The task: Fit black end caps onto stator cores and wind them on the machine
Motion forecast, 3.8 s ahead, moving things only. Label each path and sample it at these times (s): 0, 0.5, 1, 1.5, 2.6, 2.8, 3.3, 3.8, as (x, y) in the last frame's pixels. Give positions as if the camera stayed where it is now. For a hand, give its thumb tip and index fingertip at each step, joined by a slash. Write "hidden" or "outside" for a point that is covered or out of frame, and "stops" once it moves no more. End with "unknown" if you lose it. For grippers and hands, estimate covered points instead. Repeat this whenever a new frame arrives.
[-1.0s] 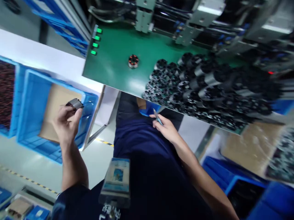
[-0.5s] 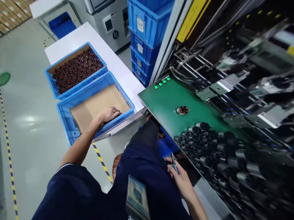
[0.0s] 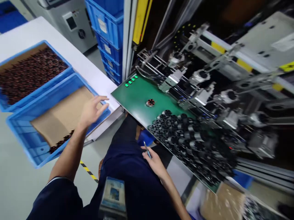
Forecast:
copper-wound stator: (150, 103) (150, 102) (181, 152) (178, 153) (178, 151) (181, 156) (181, 148) (183, 154)
wire cutters with teal handles: (147, 151) (164, 163) (227, 177) (222, 172) (245, 184) (241, 185) (214, 187) (181, 171)
left hand: (110, 105)/(110, 102) (153, 107)/(151, 106) (187, 162)/(188, 158) (182, 161)/(184, 161) (180, 170)/(173, 155) (183, 164)/(169, 157) (182, 152)/(176, 148) (187, 166)/(171, 156)
right hand: (142, 152)/(141, 149) (159, 159)/(154, 154) (200, 163)/(192, 154) (204, 165)/(187, 153) (221, 198)/(211, 193) (213, 199)/(206, 194) (189, 179)/(187, 174) (173, 170)/(173, 169)

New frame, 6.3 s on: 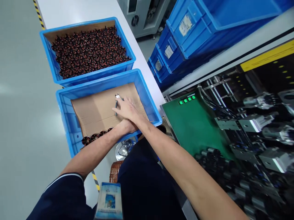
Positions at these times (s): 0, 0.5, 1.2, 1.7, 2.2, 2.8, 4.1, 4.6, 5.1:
wire cutters with teal handles: (118, 100) (141, 100) hidden hidden hidden hidden hidden hidden hidden
left hand: (145, 123)/(143, 120) (149, 108)/(141, 101) outside outside outside outside outside outside outside
right hand: (114, 110)/(115, 101) outside outside outside unknown

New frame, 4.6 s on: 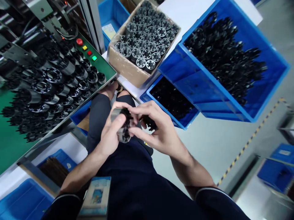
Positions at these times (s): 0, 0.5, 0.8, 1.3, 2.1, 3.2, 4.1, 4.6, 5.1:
pair of steel stator cores: (121, 125) (101, 116) (92, 115) (93, 120) (101, 126) (113, 134) (112, 132) (110, 128) (112, 129)
black pronged end caps: (139, 120) (107, 119) (100, 116) (100, 120) (107, 126) hidden hidden hidden hidden
black ring end caps: hidden hidden hidden hidden hidden hidden (176, 107) (190, 103) (124, 129)
left hand: (123, 111)/(129, 109) (91, 101)/(104, 103) (79, 100)/(101, 103) (78, 105)/(101, 108) (89, 113)/(108, 115) (110, 119)/(117, 124) (109, 122)/(115, 124) (111, 120)/(114, 120) unknown
right hand: (131, 130)/(130, 116) (106, 134)/(112, 128) (104, 135)/(109, 118) (101, 136)/(104, 123) (108, 142)/(110, 126) (126, 129)/(128, 121) (178, 107)/(171, 105) (185, 106)/(185, 99) (123, 128)/(121, 125)

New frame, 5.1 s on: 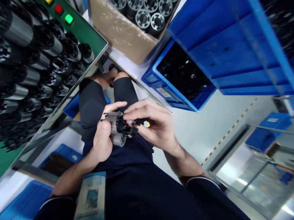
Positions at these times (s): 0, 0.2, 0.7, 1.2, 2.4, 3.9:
pair of steel stator cores: (112, 127) (114, 129) (113, 130) (115, 130) (110, 126) (108, 120)
black ring end caps: (129, 126) (128, 135) (122, 131) (127, 132) (113, 119) (112, 123)
right hand: (127, 126)/(123, 122) (122, 140)/(117, 118) (128, 135)/(117, 128) (131, 137)/(120, 128) (123, 127)/(112, 120) (115, 139)/(114, 126)

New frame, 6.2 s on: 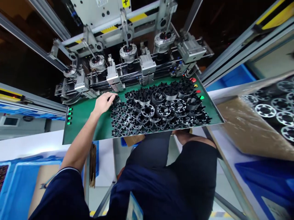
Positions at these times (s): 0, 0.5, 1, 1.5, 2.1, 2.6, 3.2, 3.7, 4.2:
pair of steel stator cores: hidden hidden hidden (281, 97) outside outside (259, 210) (230, 183) (239, 190)
black pronged end caps: hidden hidden hidden hidden hidden outside (281, 216) (257, 201) (249, 199)
left hand: (114, 96)/(117, 96) (117, 95)/(120, 95) (181, 139)/(193, 143) (276, 100)/(283, 95) outside outside/(288, 183) (270, 198)/(281, 191) (239, 160)/(234, 168) (240, 163)/(242, 173)

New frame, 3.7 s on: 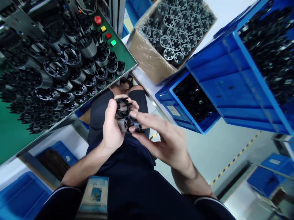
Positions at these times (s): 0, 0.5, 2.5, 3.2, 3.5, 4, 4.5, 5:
pair of steel stator cores: (122, 116) (123, 118) (123, 128) (145, 122) (141, 125) (142, 129) (139, 126) (136, 126)
black ring end caps: hidden hidden (192, 98) (175, 126) (168, 116) (154, 120) (150, 117) (149, 115)
left hand: (116, 94)/(127, 102) (111, 96)/(128, 102) (121, 116)/(127, 117) (162, 131)/(149, 114) (166, 139)/(148, 118) (141, 121)/(148, 112) (138, 112)/(148, 114) (135, 110)/(146, 112)
right hand: (134, 139)/(141, 117) (126, 139)/(133, 120) (193, 101)/(187, 92) (175, 139)/(181, 119) (162, 127)/(165, 119) (153, 124)/(149, 123) (150, 119)/(147, 119) (144, 119)/(140, 120)

